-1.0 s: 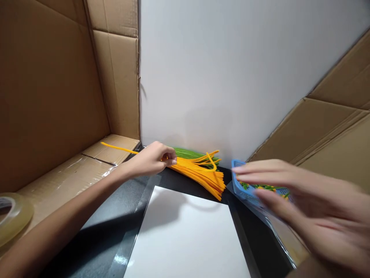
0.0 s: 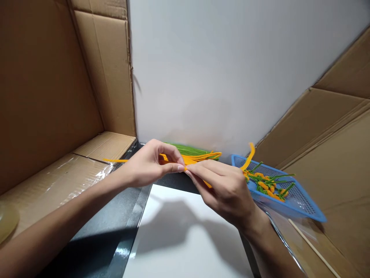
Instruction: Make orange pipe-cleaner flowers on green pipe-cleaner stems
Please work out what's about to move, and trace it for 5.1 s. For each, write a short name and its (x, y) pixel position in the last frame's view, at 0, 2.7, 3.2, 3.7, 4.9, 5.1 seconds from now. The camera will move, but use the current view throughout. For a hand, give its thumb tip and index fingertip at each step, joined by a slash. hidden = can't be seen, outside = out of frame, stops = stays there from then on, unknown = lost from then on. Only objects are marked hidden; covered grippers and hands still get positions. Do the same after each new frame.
orange pipe cleaner: (123, 161) (218, 240) (203, 238) (187, 236) (106, 192) (113, 253)
orange pipe cleaner: (246, 165) outside outside outside (55, 220) (83, 198)
wooden stick: (312, 247) (312, 247) (312, 247) (312, 247) (224, 247) (205, 263)
right hand: (191, 173)/(185, 175) outside (284, 257)/(288, 263) (312, 237)/(307, 239) (220, 209)/(207, 202) (199, 220)/(189, 211)

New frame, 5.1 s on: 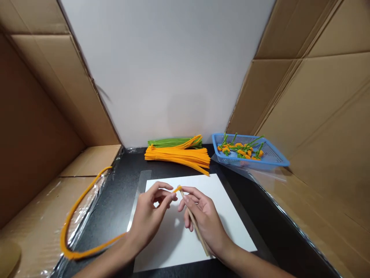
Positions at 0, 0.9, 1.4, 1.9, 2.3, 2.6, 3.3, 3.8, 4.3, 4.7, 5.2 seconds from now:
orange pipe cleaner: (116, 240) (131, 223) (129, 210) (134, 204) (138, 187) (152, 176) (179, 169) (175, 176) (144, 263) (137, 274) (163, 264)
orange pipe cleaner: (75, 207) (86, 189) (87, 191) (78, 195) (93, 177) (101, 171) (132, 162) (137, 163) (93, 176) (82, 221) outside
wooden stick: (194, 222) (198, 226) (185, 228) (191, 227) (195, 226) (199, 225) (191, 214) (184, 214) (195, 207) (205, 196) (210, 195)
left hand: (176, 193)/(176, 192) (180, 202)/(178, 205) (180, 216)/(180, 222) (176, 216)/(181, 217) (174, 212)/(175, 209) (179, 208)/(176, 206) (179, 210)/(178, 210) (177, 207)/(172, 208) (174, 202)/(173, 201) stops
right hand: (182, 193)/(177, 191) (183, 196)/(183, 201) (178, 223)/(182, 227) (171, 226)/(175, 217) (174, 213)/(176, 214) (179, 203)/(181, 200) (177, 209)/(179, 210) (178, 214)/(174, 211) (174, 224)/(168, 221) (167, 221)/(171, 212) (177, 215)/(183, 213)

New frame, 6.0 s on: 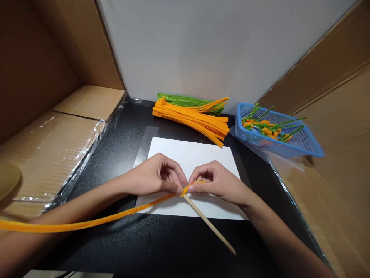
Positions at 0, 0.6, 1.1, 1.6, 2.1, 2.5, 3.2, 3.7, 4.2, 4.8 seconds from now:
orange pipe cleaner: (162, 200) (198, 152) (167, 172) (183, 167) (207, 154) (180, 166) (190, 147) (177, 158) (187, 169) (178, 155)
orange pipe cleaner: (58, 228) (51, 262) (267, 241) (281, 245) (295, 250) (275, 242) (249, 231) (214, 215) (251, 235) (237, 225)
wooden stick: (207, 222) (192, 143) (179, 121) (220, 211) (199, 168) (185, 137) (197, 172) (187, 145) (212, 191) (189, 150)
left hand: (183, 192)/(187, 186) (171, 158)/(163, 162) (161, 130)/(132, 131) (171, 173)/(159, 152) (180, 165)/(160, 153) (167, 139)/(140, 141) (177, 165)/(158, 151) (167, 145)/(145, 146) (173, 175)/(158, 156) (170, 151)/(150, 148)
right hand: (187, 189)/(189, 190) (188, 176)/(180, 169) (177, 192)/(175, 207) (187, 162)/(186, 175) (220, 150)/(218, 162) (187, 177)/(181, 183) (198, 141)/(193, 146) (182, 171)/(178, 182) (192, 154)/(186, 158) (180, 171)/(180, 180)

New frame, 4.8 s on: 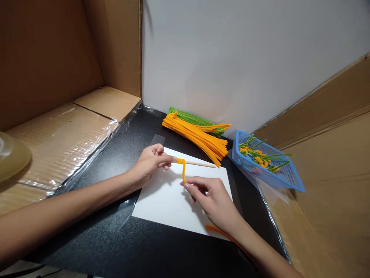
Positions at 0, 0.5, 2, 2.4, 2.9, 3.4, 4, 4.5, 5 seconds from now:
orange pipe cleaner: (184, 167) (192, 196) (196, 183) (191, 199) (186, 172) (191, 186) (190, 177) (192, 187) (187, 197)
orange pipe cleaner: (231, 239) (244, 248) (245, 250) (251, 254) (247, 249) (248, 251) stops
wooden stick: (195, 164) (216, 213) (222, 172) (208, 204) (201, 171) (215, 190) (196, 178) (211, 186) (209, 211)
left hand: (178, 162)/(160, 155) (182, 192)/(172, 171) (190, 190)/(183, 179) (182, 198)/(179, 192) (170, 178)/(181, 173) (183, 186)/(188, 193) (166, 179)/(175, 180) (183, 187)/(186, 194) (171, 186)/(182, 196)
right hand: (184, 182)/(181, 190) (195, 178)/(193, 181) (192, 179)/(188, 185) (202, 190)/(204, 194) (191, 186)/(189, 196) (197, 185)/(193, 189) (199, 184)/(198, 190) (199, 185)/(196, 189) (193, 191)/(192, 194)

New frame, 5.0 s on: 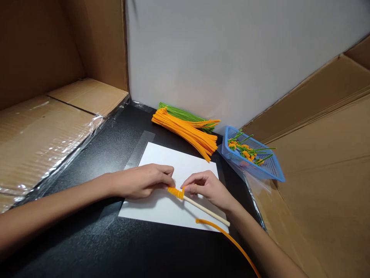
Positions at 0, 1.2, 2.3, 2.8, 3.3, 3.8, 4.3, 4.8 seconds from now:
orange pipe cleaner: (177, 193) (179, 198) (174, 176) (175, 175) (180, 182) (181, 177) (178, 173) (178, 174)
orange pipe cleaner: (234, 242) (235, 245) hidden (254, 248) (234, 216) (227, 206) (221, 209) (224, 218)
wooden stick: (198, 206) (200, 207) (182, 174) (183, 174) (183, 174) stops
left hand: (160, 183)/(171, 193) (161, 188)/(169, 199) (160, 180)/(165, 179) (175, 178)/(177, 179) (174, 179)/(176, 182) (173, 177)/(174, 181) stops
right hand: (182, 188)/(181, 190) (185, 191)/(182, 196) (181, 184)/(174, 178) (181, 183)/(176, 182) (214, 182)/(210, 180) (188, 180)/(186, 182) (181, 177)/(180, 175) (177, 177)/(177, 174)

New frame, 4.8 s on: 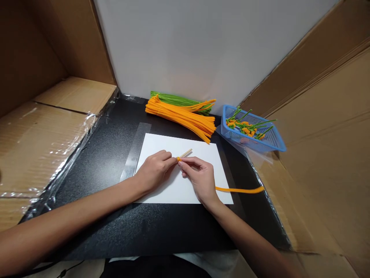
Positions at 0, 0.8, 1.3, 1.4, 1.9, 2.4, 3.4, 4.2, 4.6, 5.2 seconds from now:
orange pipe cleaner: (225, 190) (224, 187) (227, 183) (202, 182) (223, 173) (228, 179) (225, 174) (225, 207) (226, 207) (221, 212)
right hand: (178, 161)/(178, 159) (179, 161)/(178, 163) (179, 164)/(182, 170) (179, 165)/(183, 172) (183, 165)/(181, 163) (182, 167)/(182, 172) (186, 168)/(184, 172) (184, 165)/(182, 167) (185, 165)/(186, 171) (185, 168)/(185, 173)

